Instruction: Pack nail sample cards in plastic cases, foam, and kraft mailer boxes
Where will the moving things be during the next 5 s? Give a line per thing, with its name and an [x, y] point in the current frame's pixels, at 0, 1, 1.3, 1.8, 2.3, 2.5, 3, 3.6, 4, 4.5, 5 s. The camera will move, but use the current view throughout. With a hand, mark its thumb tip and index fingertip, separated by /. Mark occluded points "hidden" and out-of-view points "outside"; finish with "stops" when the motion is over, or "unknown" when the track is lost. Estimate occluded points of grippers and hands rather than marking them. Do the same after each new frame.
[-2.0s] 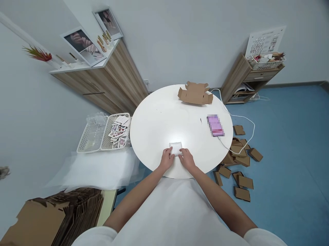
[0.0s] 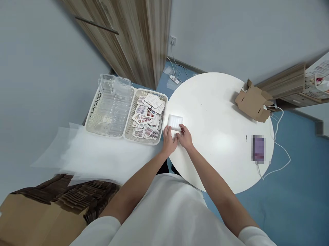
kraft mailer box: [41, 222] [41, 222] [41, 222] [41, 222] [41, 222] [47, 227] [41, 229] [34, 240] outside [61, 230] [112, 194]
left hand: [176, 137]/[172, 126] [184, 170]/[182, 161] [192, 183]/[188, 173] [158, 202]/[153, 191] outside/[69, 243] outside/[71, 242] outside outside outside outside [88, 243]/[60, 242]
right hand: [178, 134]/[180, 125] [208, 169]/[206, 160] [203, 178]/[199, 171] [174, 187]/[171, 180] [95, 217]/[87, 211] [80, 214]/[71, 211] [66, 211]/[68, 206] outside outside/[70, 235] [88, 244]/[75, 214] [139, 203]/[138, 177]

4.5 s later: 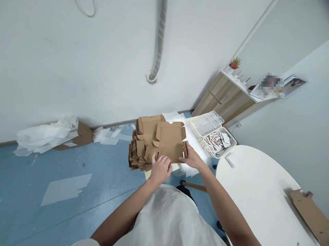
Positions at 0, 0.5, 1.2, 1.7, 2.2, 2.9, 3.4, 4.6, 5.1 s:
kraft mailer box: [169, 142] [197, 153] [261, 214] [262, 224] [262, 218] [259, 215] [257, 214] [247, 206] [247, 205]
left hand: [170, 165]/[172, 166] [181, 157]/[173, 145] [231, 201]/[231, 196] [238, 204]/[237, 200] [240, 215]/[245, 199] [236, 210]/[245, 210] [237, 213]/[255, 209] [228, 188]/[229, 185] [234, 197]/[231, 190]
right hand: [181, 157]/[186, 141] [221, 163]/[220, 155] outside/[286, 245] outside outside [274, 225]/[272, 221] [269, 231]/[269, 225] [236, 226]/[251, 215] [235, 224]/[249, 211]

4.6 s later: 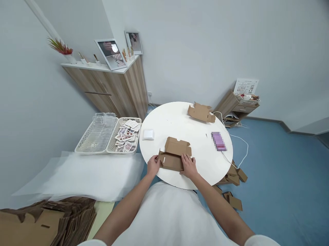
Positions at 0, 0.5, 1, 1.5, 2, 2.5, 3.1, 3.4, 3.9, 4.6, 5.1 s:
kraft mailer box: [175, 154] [174, 155] [174, 157] [173, 158] [173, 157] [176, 157] [175, 156] [177, 156] [181, 153] [191, 147] [191, 147]
left hand: [159, 160]/[159, 156] [164, 161]/[161, 158] [162, 164]/[162, 161] [162, 166]/[162, 164] [166, 178]/[165, 154] [170, 177]/[167, 155] [171, 168]/[166, 155] [167, 169]/[166, 160] [173, 165]/[170, 159] [183, 157]/[179, 153] [173, 155]/[168, 151]
right hand: [181, 173]/[181, 155] [180, 173]/[179, 155] [179, 180]/[178, 158] unknown

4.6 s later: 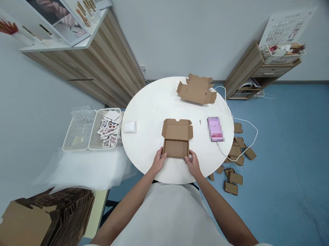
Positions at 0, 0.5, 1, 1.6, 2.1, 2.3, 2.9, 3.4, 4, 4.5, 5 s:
white foam-wrapped case: [130, 127] [130, 127] [130, 127] [128, 127] [132, 136] [140, 140] [172, 150] [174, 149] [174, 152] [172, 150] [172, 150]
left hand: [165, 154]/[163, 147] [153, 152]/[150, 146] [125, 146]/[125, 141] [128, 131]/[128, 129] [131, 139]/[131, 137] [138, 143]/[138, 141] [167, 151]/[168, 149] [171, 157]/[171, 151] [169, 152]/[167, 143] [157, 129]/[165, 133] [154, 130]/[163, 132]
right hand: [187, 158]/[189, 151] [193, 159]/[201, 151] [134, 149]/[135, 143] [130, 132]/[136, 128] [138, 139]/[141, 137] [147, 144]/[150, 142] [179, 155]/[179, 152] [180, 154]/[179, 150] [182, 151]/[181, 148] [197, 129]/[191, 133] [195, 131]/[188, 129]

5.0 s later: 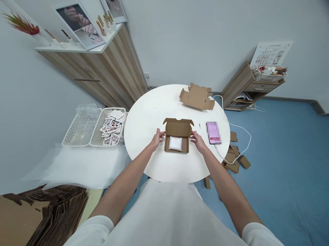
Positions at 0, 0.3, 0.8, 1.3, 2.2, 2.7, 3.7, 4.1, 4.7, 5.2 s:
kraft mailer box: [177, 137] [177, 143] [175, 148] [175, 150] [170, 154] [168, 157] [169, 151] stops
left hand: [158, 129]/[166, 132] [157, 133]/[166, 138] [168, 147]/[165, 144] [166, 152]/[162, 147] [157, 167]/[159, 153] [153, 162]/[155, 152] [156, 150]/[156, 146] [154, 151]/[157, 146] [153, 150]/[156, 145] [153, 147]/[155, 142]
right hand: [196, 131]/[189, 131] [198, 136]/[189, 137] [188, 150]/[188, 146] [187, 155]/[188, 151] [178, 173]/[181, 160] [179, 169]/[180, 157] [180, 150]/[179, 149] stops

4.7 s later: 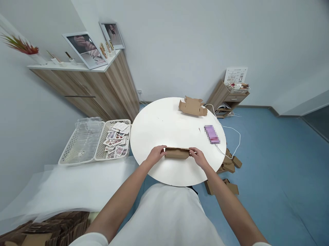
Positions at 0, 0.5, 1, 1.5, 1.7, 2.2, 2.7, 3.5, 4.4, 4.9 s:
kraft mailer box: [177, 153] [177, 153] [176, 153] [180, 161] [182, 161] [181, 161] [182, 161] [249, 171] [250, 154] hidden
left hand: [166, 153]/[168, 148] [166, 150]/[166, 146] [165, 159]/[166, 152] [173, 170]/[168, 159] [174, 170]/[170, 159] [172, 166]/[167, 157] [175, 165]/[171, 156] [249, 174]/[241, 163] [233, 176]/[228, 170] [190, 183]/[186, 176]
right hand: [190, 150]/[189, 149] [190, 151]/[189, 148] [189, 160]/[188, 155] [191, 168]/[193, 164] [191, 168]/[193, 163] [190, 161]/[192, 158] [191, 164]/[193, 158] [263, 181]/[263, 181] [246, 181]/[243, 177] [207, 175]/[203, 173]

